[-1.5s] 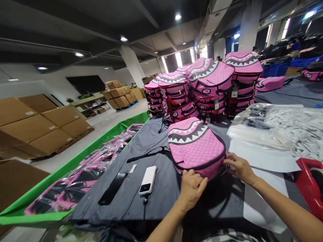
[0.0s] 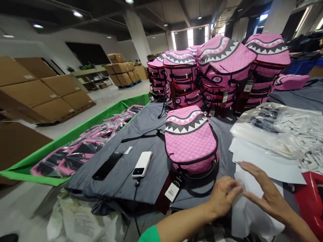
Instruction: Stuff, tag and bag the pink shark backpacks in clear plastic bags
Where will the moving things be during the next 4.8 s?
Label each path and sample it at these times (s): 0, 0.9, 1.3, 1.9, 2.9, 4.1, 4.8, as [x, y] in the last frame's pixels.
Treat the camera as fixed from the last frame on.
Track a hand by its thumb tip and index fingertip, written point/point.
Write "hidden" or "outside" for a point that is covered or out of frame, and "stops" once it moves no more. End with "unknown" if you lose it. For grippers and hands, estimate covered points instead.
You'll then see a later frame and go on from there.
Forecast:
pink shark backpack: [191, 143] [191, 143] [191, 143] [191, 143] [191, 143] [188, 137] [188, 132]
white tissue paper sheet: [251, 200] [196, 190] [208, 191] [213, 175] [195, 177] [196, 173] [194, 145]
left hand: [243, 186]/[241, 190] [188, 178]/[190, 177] [201, 180]/[199, 176] [200, 179]/[200, 176] [189, 186]/[189, 181] [187, 175]/[185, 170] [171, 134]/[174, 135]
right hand: [242, 189]/[239, 167] [198, 170]/[202, 172] [213, 180]/[219, 178] [220, 160]/[224, 159] [214, 170]/[211, 168] [209, 171]/[212, 164] [206, 154]/[212, 136]

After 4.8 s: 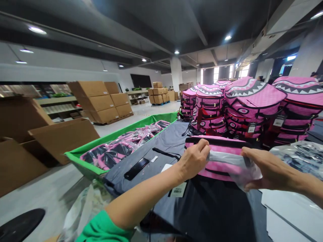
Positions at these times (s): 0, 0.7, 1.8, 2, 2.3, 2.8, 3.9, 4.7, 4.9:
pink shark backpack: [218, 155] [219, 155] [213, 163] stops
white tissue paper sheet: [230, 165] [228, 169] [221, 206] [222, 205] [226, 207] [222, 209] [221, 210] [231, 207] [224, 213]
left hand: [206, 153]/[209, 154] [210, 177]/[212, 170] [211, 200]/[207, 200] [210, 200]/[210, 195] [215, 207]/[222, 202] [210, 206]/[209, 206] [205, 217]/[211, 216] [230, 218]/[222, 220] [228, 218]/[222, 215]
right hand: [240, 177]/[244, 162] [247, 168]/[243, 170] [234, 196]/[229, 198] [238, 196]/[231, 195] [235, 198]/[232, 201] [234, 201]/[235, 203] [239, 213]/[237, 213] [240, 196]/[239, 201] [230, 206]/[227, 202]

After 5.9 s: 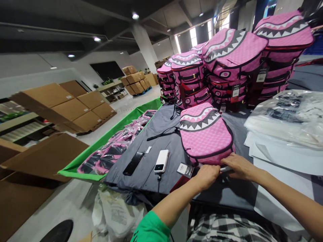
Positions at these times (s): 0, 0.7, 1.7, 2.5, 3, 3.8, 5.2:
white tissue paper sheet: [224, 170] hidden [234, 163] [234, 163] [235, 162] [234, 163] [230, 156]
piece of clear tape: hidden hidden outside [231, 174] [228, 172] hidden hidden
left hand: [222, 174]/[218, 171] [236, 167]/[231, 176] [231, 172]/[230, 171] [235, 177]/[231, 173] [230, 172]/[235, 172] [226, 172]/[230, 168] [236, 171]/[227, 162]
right hand: [227, 171]/[222, 165] [225, 162]/[223, 159] outside [232, 172]/[230, 178] [225, 170]/[223, 170] [233, 173]/[230, 172] [244, 151]/[234, 157]

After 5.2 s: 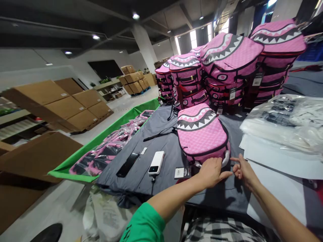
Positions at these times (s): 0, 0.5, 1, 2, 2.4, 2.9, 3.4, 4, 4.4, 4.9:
pink shark backpack: [203, 136] [209, 128] [200, 139] stops
white tissue paper sheet: [225, 160] [240, 116] [185, 174] [188, 172] stops
white tissue paper sheet: [279, 196] [279, 196] [279, 196] [273, 201] [276, 204] [262, 196] [222, 229] outside outside [266, 210]
left hand: [230, 175]/[221, 166] [246, 119]/[245, 127] [171, 156]/[174, 160] [227, 194]/[230, 202] [273, 180]/[274, 180] [237, 168]/[237, 171] [230, 215]/[227, 214] [283, 226]/[285, 224] [278, 234]/[282, 232] [257, 203]/[261, 204]
right hand: [238, 155]/[229, 160] [214, 156]/[221, 135] [192, 150]/[191, 143] [264, 189]/[268, 196] [305, 192]/[289, 175] [265, 183]/[265, 162] [281, 197]/[284, 190] [279, 187]/[287, 197] [281, 192]/[288, 204] [277, 169]/[276, 164]

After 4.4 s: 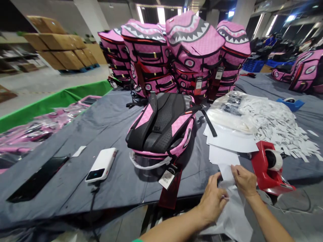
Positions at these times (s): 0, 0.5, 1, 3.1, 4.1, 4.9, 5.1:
white tissue paper sheet: [232, 212] [220, 184] [222, 184] [224, 182] [220, 161] stops
small clear plastic bag: hidden hidden [224, 146] [261, 216] [254, 149] [214, 188] [210, 183]
left hand: [228, 199]/[230, 197] [215, 179]/[218, 179] [217, 178]/[218, 178] [211, 174]/[207, 164] [215, 139]/[216, 133] [201, 176]/[201, 178] [181, 178]/[180, 173]
right hand: [231, 166]/[235, 174] [230, 149]/[230, 144] [231, 138]/[226, 137] [257, 202]/[240, 181] [249, 128]/[249, 132] [199, 164]/[207, 166] [198, 161]/[203, 162]

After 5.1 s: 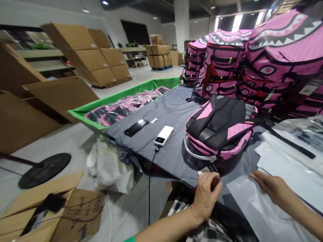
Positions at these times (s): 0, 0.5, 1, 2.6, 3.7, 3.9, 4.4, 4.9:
small clear plastic bag: [257, 212] [254, 212] [236, 208] [218, 190] [217, 192] [217, 194] [219, 200] [225, 187]
red and white hang tags: [206, 172] [209, 192] [202, 192] [217, 195] [217, 196] [218, 198] [220, 201] [230, 193]
left hand: [222, 184]/[221, 179] [221, 170]/[224, 174] [214, 165]/[211, 172] [210, 160]/[212, 162] [211, 161]/[214, 170] [212, 162]/[217, 166] [216, 166]/[222, 170] [215, 161]/[221, 161]
right hand: [250, 178]/[251, 184] [251, 184]/[256, 197] [225, 186]/[236, 193] [211, 160]/[215, 163] [216, 161]/[216, 163] [216, 163]/[215, 162] [218, 164]/[217, 164] [216, 160]/[219, 165]

